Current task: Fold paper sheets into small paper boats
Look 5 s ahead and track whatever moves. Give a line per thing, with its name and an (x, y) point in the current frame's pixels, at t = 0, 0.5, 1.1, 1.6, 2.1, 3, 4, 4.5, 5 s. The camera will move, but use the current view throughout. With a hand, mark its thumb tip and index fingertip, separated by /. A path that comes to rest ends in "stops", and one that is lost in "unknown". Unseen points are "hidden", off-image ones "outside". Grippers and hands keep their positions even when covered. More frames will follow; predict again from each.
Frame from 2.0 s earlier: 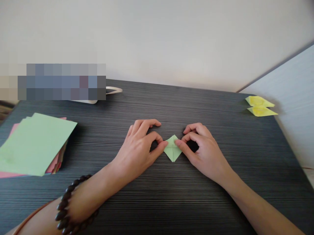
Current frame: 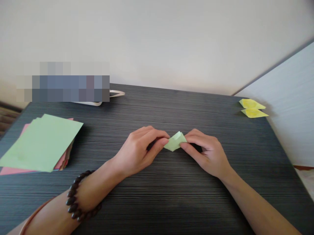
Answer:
green origami paper boat: (176, 142) (172, 144) (169, 150) (170, 152) (171, 155) (170, 156) (170, 160) stops
left hand: (165, 142)/(168, 140) (168, 147)/(170, 135) (166, 141)/(169, 137) (169, 142)/(170, 137) (168, 145)/(171, 138) (167, 152)/(170, 143) (159, 158)/(169, 160) (154, 162)/(166, 160) (151, 167)/(169, 165)
right hand: (182, 145)/(176, 144) (178, 147)/(175, 136) (177, 147)/(176, 147) (178, 145)/(176, 148) (178, 147)/(177, 149) (178, 152)/(174, 151) (183, 159)/(173, 157) (183, 162)/(174, 158) (183, 164)/(175, 157)

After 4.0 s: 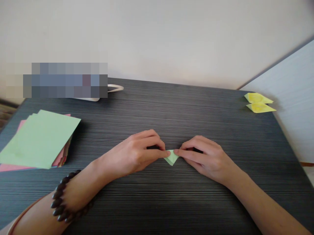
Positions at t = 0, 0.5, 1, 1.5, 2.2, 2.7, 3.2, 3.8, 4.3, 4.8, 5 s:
green origami paper boat: (172, 157) (172, 157) (171, 156) (171, 156) (172, 156) (170, 154) (178, 140) (177, 140) (177, 140) (174, 136) (172, 134)
left hand: (160, 155)/(171, 157) (155, 159)/(167, 157) (151, 164)/(171, 162) (155, 169)/(171, 163) (154, 173)/(173, 165) (160, 156)/(171, 150) (172, 140)/(175, 141) (179, 149)/(181, 133) (179, 152)/(181, 139) (173, 146)/(177, 133) (165, 142)/(173, 126)
right hand: (185, 156)/(175, 154) (185, 159)/(175, 155) (185, 161)/(177, 154) (184, 161)/(173, 151) (187, 161)/(177, 153) (181, 157)/(173, 149) (181, 146)/(178, 144) (180, 133)/(186, 146) (176, 142)/(179, 144) (175, 140)/(177, 139) (178, 138)/(178, 138)

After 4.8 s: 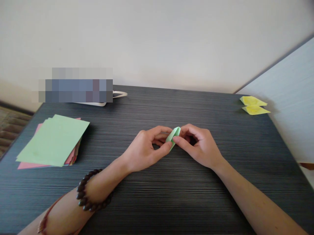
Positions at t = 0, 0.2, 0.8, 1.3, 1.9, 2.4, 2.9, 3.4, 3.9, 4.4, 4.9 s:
green origami paper boat: (173, 136) (172, 135) (168, 134) (168, 137) (171, 137) (172, 137) (173, 141) (174, 143) (175, 144) (168, 141) (166, 141)
left hand: (173, 146)/(176, 134) (166, 143)/(172, 128) (163, 140)/(168, 130) (163, 140)/(166, 132) (164, 139)/(165, 134) (161, 139)/(157, 149) (164, 141)/(160, 151) (165, 142)/(159, 152) (166, 143)/(160, 155) (161, 141)/(156, 147) (161, 141)/(158, 144)
right hand: (174, 140)/(176, 140) (177, 139)/(177, 139) (174, 138)/(175, 134) (175, 140)/(177, 147) (178, 139)/(180, 144) (177, 138)/(179, 144) (175, 141)/(177, 143) (175, 143)/(178, 145) (181, 143)/(177, 144) (175, 142)/(176, 146) (174, 144)/(175, 150)

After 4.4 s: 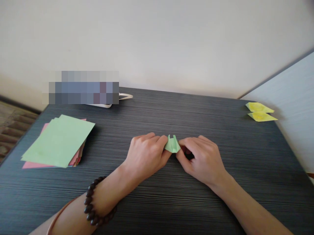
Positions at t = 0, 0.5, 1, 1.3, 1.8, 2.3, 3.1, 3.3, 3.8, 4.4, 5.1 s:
left hand: (166, 145)/(160, 151) (165, 145)/(162, 147) (168, 147)/(162, 153) (166, 147)/(160, 155) (168, 143)/(166, 142) (167, 153)/(173, 149) (168, 164)/(174, 154) (167, 165)/(177, 155) (169, 167)/(175, 156) (166, 166)/(176, 155) (169, 155)/(171, 153)
right hand: (179, 146)/(181, 151) (179, 148)/(180, 154) (180, 148)/(183, 157) (179, 149)/(183, 158) (180, 146)/(178, 144) (184, 155)/(177, 151) (185, 156)/(176, 150) (186, 155)/(176, 149) (186, 151)/(174, 144) (188, 150)/(176, 146) (183, 145)/(177, 137)

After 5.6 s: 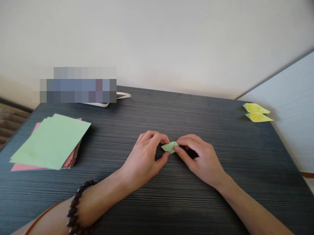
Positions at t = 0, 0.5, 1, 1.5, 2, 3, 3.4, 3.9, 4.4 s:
green origami paper boat: (170, 147) (170, 152) (172, 156) (174, 152) (174, 152) (176, 138) (175, 135) (177, 138) (174, 142)
left hand: (166, 151)/(168, 144) (172, 157)/(170, 157) (175, 157)/(173, 158) (177, 158)/(172, 160) (173, 151)/(174, 151) (164, 135)/(161, 135) (161, 132)/(158, 133) (163, 136)/(157, 138) (166, 149)/(169, 146)
right hand: (178, 149)/(175, 147) (180, 152)/(175, 152) (179, 153)/(177, 154) (180, 149)/(180, 151) (180, 150)/(178, 148) (192, 143)/(191, 141) (195, 141)/(196, 139) (189, 144)/(193, 142) (186, 148)/(186, 149)

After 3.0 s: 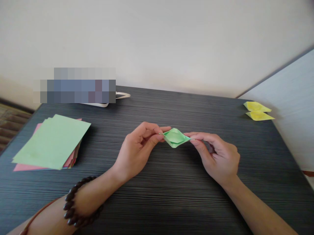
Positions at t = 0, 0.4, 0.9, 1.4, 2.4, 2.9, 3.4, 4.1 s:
green origami paper boat: (175, 138) (175, 135) (176, 138) (174, 142) (173, 148) (171, 145) (171, 148) (172, 150)
left hand: (163, 135)/(161, 135) (161, 131)/(157, 132) (163, 135)/(156, 138) (166, 148)/(168, 146) (163, 147)/(163, 150) (165, 148)/(167, 146) (167, 150)/(169, 149) (168, 150)/(168, 151)
right hand: (192, 142)/(191, 141) (195, 141)/(196, 138) (188, 144)/(192, 141) (185, 148)/(186, 148) (179, 154)/(183, 152) (183, 149)/(184, 151) (177, 153)/(177, 148) (178, 148)/(178, 147)

